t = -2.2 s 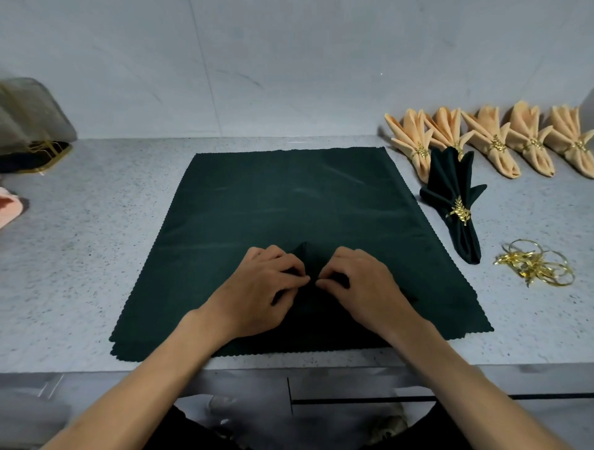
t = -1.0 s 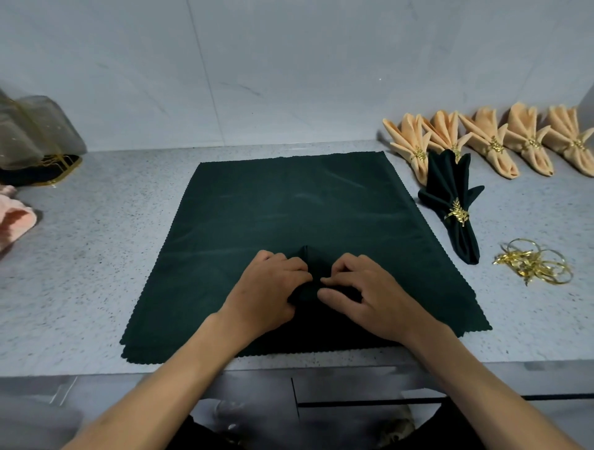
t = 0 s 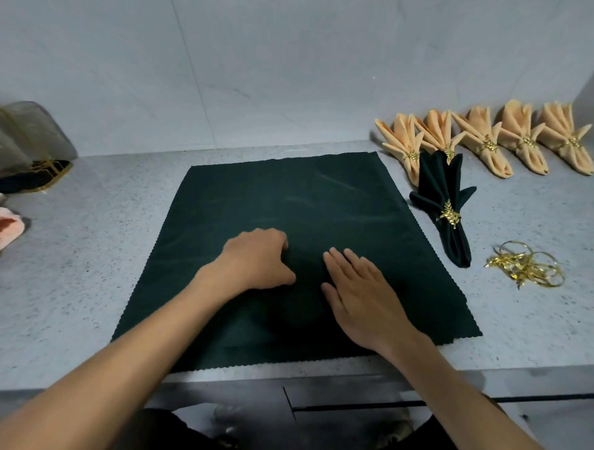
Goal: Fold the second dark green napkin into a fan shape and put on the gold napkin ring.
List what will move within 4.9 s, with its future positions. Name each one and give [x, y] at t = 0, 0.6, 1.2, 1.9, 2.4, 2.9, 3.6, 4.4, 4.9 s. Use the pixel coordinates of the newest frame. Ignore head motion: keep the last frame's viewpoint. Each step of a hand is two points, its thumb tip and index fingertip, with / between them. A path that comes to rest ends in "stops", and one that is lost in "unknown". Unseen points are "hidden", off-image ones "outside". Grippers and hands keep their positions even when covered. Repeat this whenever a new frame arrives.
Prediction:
dark green napkin: [311, 288] [338, 299] [332, 301] [330, 279] [335, 274] [348, 276] [349, 266] [352, 272] [345, 272]
gold leaf napkin ring: hidden hidden hidden hidden hidden hidden hidden [516, 269] [499, 266]
left hand: [293, 272]/[283, 255] [325, 301]/[335, 267] [331, 321]/[327, 263] [307, 276]/[307, 274] [307, 257]/[304, 247] [334, 286]/[327, 274] [326, 275]/[328, 265] [334, 272]/[349, 264] [326, 275]/[340, 268]
right hand: [327, 283]/[326, 249] [365, 290]/[366, 254] [343, 302]/[342, 266] [371, 283]/[357, 270] [374, 285]/[369, 271] [374, 292]/[369, 272] [365, 285]/[376, 282] [532, 261]/[516, 268] [492, 254]/[494, 263]

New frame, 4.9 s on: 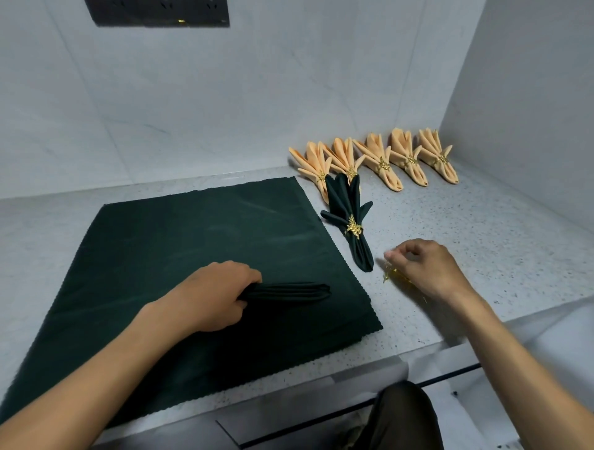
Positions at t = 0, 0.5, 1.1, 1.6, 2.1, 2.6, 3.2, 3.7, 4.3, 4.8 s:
dark green napkin: [265, 292] [259, 285] [236, 287] [229, 301] [231, 305] [243, 318] [245, 309] [239, 305] stops
gold leaf napkin ring: [392, 266] [395, 219] [303, 269] [257, 291] [252, 301] [249, 310] [253, 310] [241, 313] stops
left hand: [246, 298]/[259, 290] [242, 293]/[256, 283] [220, 292]/[234, 283] [220, 308]/[230, 300] [228, 309]/[238, 299] [250, 333]/[247, 306] [242, 319]/[252, 277] [228, 308]/[233, 272] [201, 307]/[208, 309] [196, 274]/[203, 264]
right hand: [385, 257]/[388, 264] [394, 230]/[392, 232] [295, 297]/[281, 245] [264, 316]/[253, 278] [246, 326]/[243, 291] [261, 322]/[263, 312] [244, 340]/[267, 347] [252, 298]/[236, 274] [279, 279]/[267, 270] [273, 262]/[270, 256]

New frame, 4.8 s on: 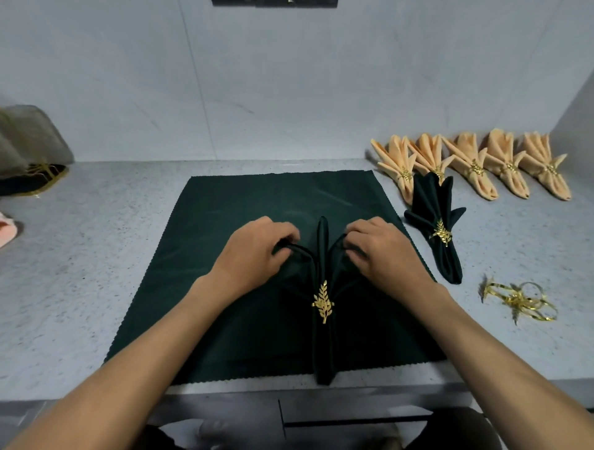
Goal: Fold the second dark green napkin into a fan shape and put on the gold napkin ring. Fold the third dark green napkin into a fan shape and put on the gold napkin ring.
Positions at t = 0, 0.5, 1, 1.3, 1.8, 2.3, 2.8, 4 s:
dark green napkin: [323, 292] [326, 276] [332, 255] [433, 210] [489, 222] stops
gold leaf napkin ring: [323, 302] [325, 285] [339, 275] [441, 231] [498, 230] stops
dark green napkin: [283, 255] [283, 255] [283, 255] [283, 255] [283, 255] [283, 255] [289, 266] [286, 243]
left hand: [281, 255]/[290, 246] [307, 321]/[301, 305] [336, 320]/[333, 309] [356, 308]/[354, 295] [361, 301]/[358, 293] [351, 330]/[354, 313] [223, 318]/[224, 315] [225, 227]/[225, 210]
right hand: [354, 256]/[352, 249] [326, 290]/[352, 310] [329, 276]/[354, 291] [427, 230]/[452, 250] [484, 233]/[506, 248] [397, 297]/[396, 291] [404, 294]/[397, 295] [359, 219]/[364, 205]

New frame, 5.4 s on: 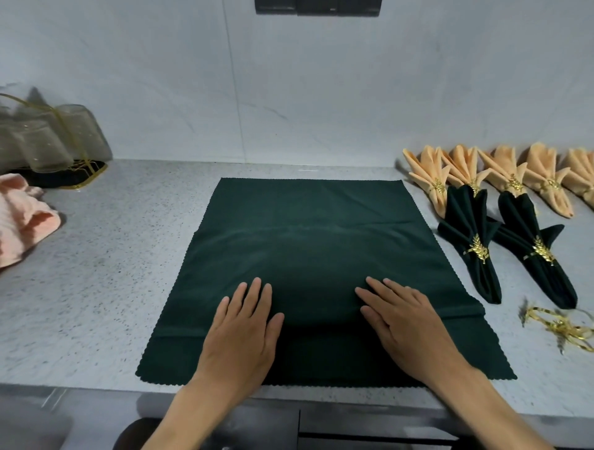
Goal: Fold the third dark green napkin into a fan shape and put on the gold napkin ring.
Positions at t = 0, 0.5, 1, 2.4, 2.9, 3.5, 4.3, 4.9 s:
dark green napkin: [320, 274] [319, 269] [317, 277] [313, 272] [321, 275] [317, 274] [312, 274] [315, 286]
left hand: [277, 312]/[264, 294] [274, 328]/[262, 308] [238, 330]/[214, 297] [217, 238]/[211, 217] [274, 326]/[279, 298] [174, 338]/[170, 331] [263, 294]/[254, 270] [272, 305]/[262, 270]
right hand: [368, 307]/[358, 288] [284, 315]/[289, 285] [381, 297]/[402, 261] [292, 293]/[303, 258] [310, 297]/[302, 290] [302, 302]/[296, 300] [301, 304]/[299, 309] [294, 235]/[303, 220]

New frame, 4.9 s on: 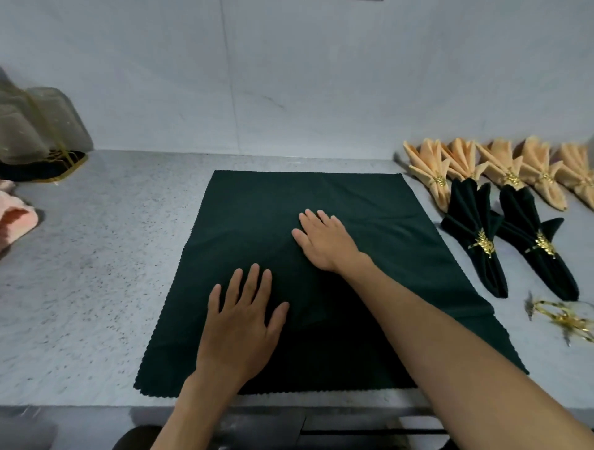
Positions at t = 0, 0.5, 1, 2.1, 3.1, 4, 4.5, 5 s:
dark green napkin: [320, 283] [330, 278] [334, 280] [326, 290] [333, 289] [337, 296] [340, 283] [339, 281]
left hand: [283, 305]/[267, 268] [292, 303]/[291, 283] [315, 334]/[321, 283] [327, 339]/[325, 285] [341, 340]/[341, 299] [235, 308]/[275, 307] [287, 272]/[285, 284] [287, 267]/[282, 266]
right hand: [298, 230]/[305, 214] [404, 241]/[401, 226] [411, 241]/[410, 231] [335, 324]/[331, 303] [424, 300]/[423, 269] [345, 330]/[341, 328] [352, 307]/[365, 336] [343, 314]/[343, 314]

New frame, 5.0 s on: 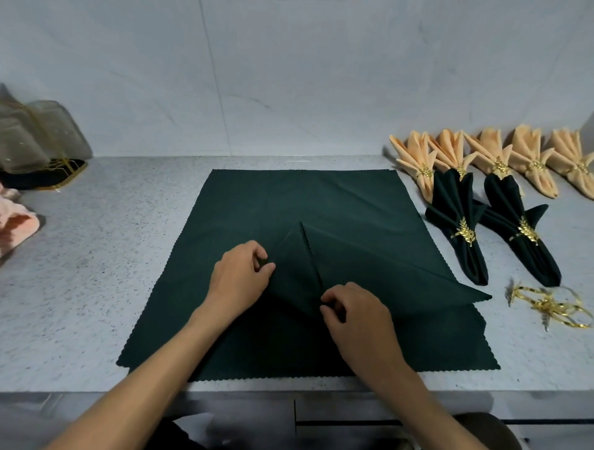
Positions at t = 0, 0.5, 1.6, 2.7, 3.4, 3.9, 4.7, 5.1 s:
dark green napkin: [317, 274] [331, 272] [323, 278] [307, 267] [331, 282] [342, 283] [339, 283] [330, 284]
left hand: [269, 261]/[264, 261] [326, 291]/[329, 274] [320, 341]/[309, 335] [325, 330]/[325, 330] [306, 306]/[300, 270] [337, 272]/[328, 241] [333, 276]/[329, 251] [296, 321]/[312, 308]
right hand: [320, 305]/[320, 304] [331, 309]/[325, 317] [390, 259]/[391, 263] [338, 236]/[332, 228] [354, 310]/[356, 291] [356, 314]/[360, 311] [359, 307]/[364, 295] [357, 310]/[359, 308]

